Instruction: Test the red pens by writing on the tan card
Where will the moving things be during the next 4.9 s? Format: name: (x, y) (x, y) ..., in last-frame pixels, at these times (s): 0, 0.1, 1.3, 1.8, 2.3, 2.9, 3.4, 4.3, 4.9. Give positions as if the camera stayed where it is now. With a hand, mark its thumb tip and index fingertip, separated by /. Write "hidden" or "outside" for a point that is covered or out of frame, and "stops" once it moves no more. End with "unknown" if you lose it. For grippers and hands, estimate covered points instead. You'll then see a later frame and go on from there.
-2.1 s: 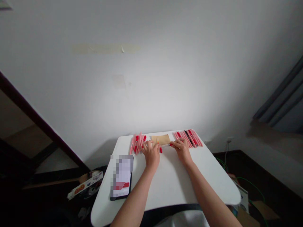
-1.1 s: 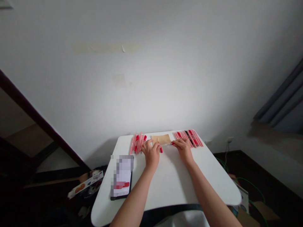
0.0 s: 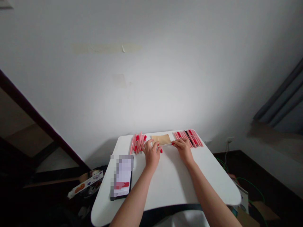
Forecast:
clear pen barrel with red grip: (168, 144) (168, 144) (174, 142) (174, 142) (175, 142) (175, 142) (174, 144) (172, 146) (172, 145)
left hand: (160, 147)/(160, 144) (159, 147)/(160, 146) (161, 147)/(159, 148) (164, 150)/(162, 146) (166, 152)/(163, 148) (167, 152)/(164, 149) (166, 151)/(165, 147) (166, 150)/(167, 150) (167, 150)/(167, 150)

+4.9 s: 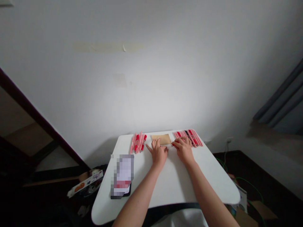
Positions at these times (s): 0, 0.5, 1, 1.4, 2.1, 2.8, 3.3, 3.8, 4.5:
pale pen refill with red tip: hidden hidden hidden (165, 145) (160, 144) (156, 143) (157, 144) (163, 145) (165, 145)
left hand: (167, 150)/(167, 149) (166, 150)/(167, 149) (166, 150)/(166, 148) (164, 149)/(165, 148) (159, 147)/(159, 145) (155, 144)/(155, 144) (157, 145)/(156, 144) (164, 149)/(165, 148) (160, 147)/(161, 146)
right hand: (175, 145)/(171, 144) (176, 145)/(172, 144) (179, 144)/(175, 143) (179, 142)/(176, 142) (175, 147)/(171, 147) (170, 149)/(166, 147) (171, 147)/(168, 145) (169, 147)/(168, 146) (173, 147)/(170, 148)

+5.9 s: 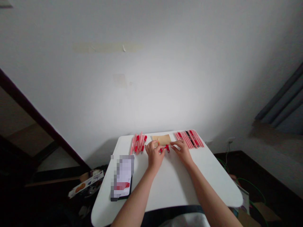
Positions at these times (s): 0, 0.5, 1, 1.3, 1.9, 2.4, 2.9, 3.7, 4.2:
pale pen refill with red tip: (165, 146) (167, 145) (174, 147) (175, 150) (174, 150) (174, 150) (174, 150) (174, 150) hidden
left hand: (164, 149)/(164, 148) (165, 150)/(166, 149) (161, 149)/(161, 147) (158, 147)/(158, 146) (153, 145)/(153, 141) (151, 148)/(153, 147) (151, 148)/(153, 147) (151, 148)/(153, 147) (156, 145)/(156, 143)
right hand: (171, 146)/(170, 144) (172, 145)/(171, 145) (175, 144)/(174, 144) (174, 146)/(172, 146) (176, 145)/(174, 144) (177, 145)/(175, 146) (178, 145)/(175, 145) (176, 150)/(172, 149) (172, 146)/(171, 146)

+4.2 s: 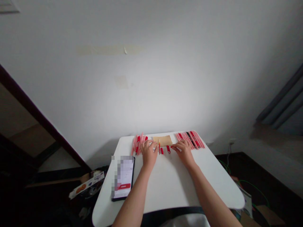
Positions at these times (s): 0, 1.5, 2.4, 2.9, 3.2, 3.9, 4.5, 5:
red ink pen refill: (160, 149) (165, 146) stops
left hand: (157, 146)/(157, 144) (162, 148)/(162, 147) (163, 149)/(163, 147) stops

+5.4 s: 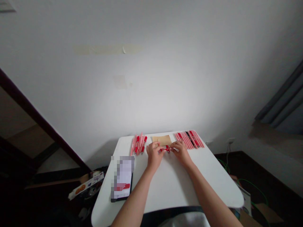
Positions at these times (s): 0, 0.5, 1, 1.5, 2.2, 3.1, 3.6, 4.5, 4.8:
clear pen barrel with red grip: (168, 151) (168, 151) (168, 150) (172, 151) (170, 145) (166, 147) (166, 147) (172, 146) (170, 149)
left hand: (164, 151)/(165, 149) (164, 151)/(165, 148) (160, 147)/(160, 146) (159, 147)/(160, 145) (160, 147)/(161, 145) (163, 149)/(163, 148) (163, 150)/(163, 148) (162, 150)/(161, 148) (160, 150)/(160, 148)
right hand: (170, 148)/(169, 148) (170, 147)/(169, 148) (170, 150)/(167, 150) (172, 151)/(169, 151) (175, 145)/(173, 144) (171, 147)/(170, 146) (170, 147)/(169, 146) (172, 146)/(171, 144) (172, 148)/(169, 148)

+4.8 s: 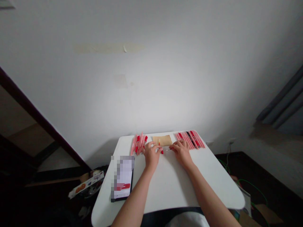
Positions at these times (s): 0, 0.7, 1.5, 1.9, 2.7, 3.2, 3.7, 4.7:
clear pen barrel with red grip: (170, 149) (170, 149) (173, 146) (175, 146) (176, 144) (171, 146) stops
left hand: (161, 149)/(161, 148) (161, 150)/(160, 148) (164, 152)/(164, 150) (166, 153)/(166, 149) (165, 151)/(165, 150) (164, 150)/(164, 149) (164, 151)/(164, 150) (163, 149)/(162, 149)
right hand: (172, 148)/(169, 148) (172, 150)/(168, 150) (174, 146)/(171, 146) (177, 145)/(174, 145) (178, 144)/(175, 143) (176, 145)/(173, 144) stops

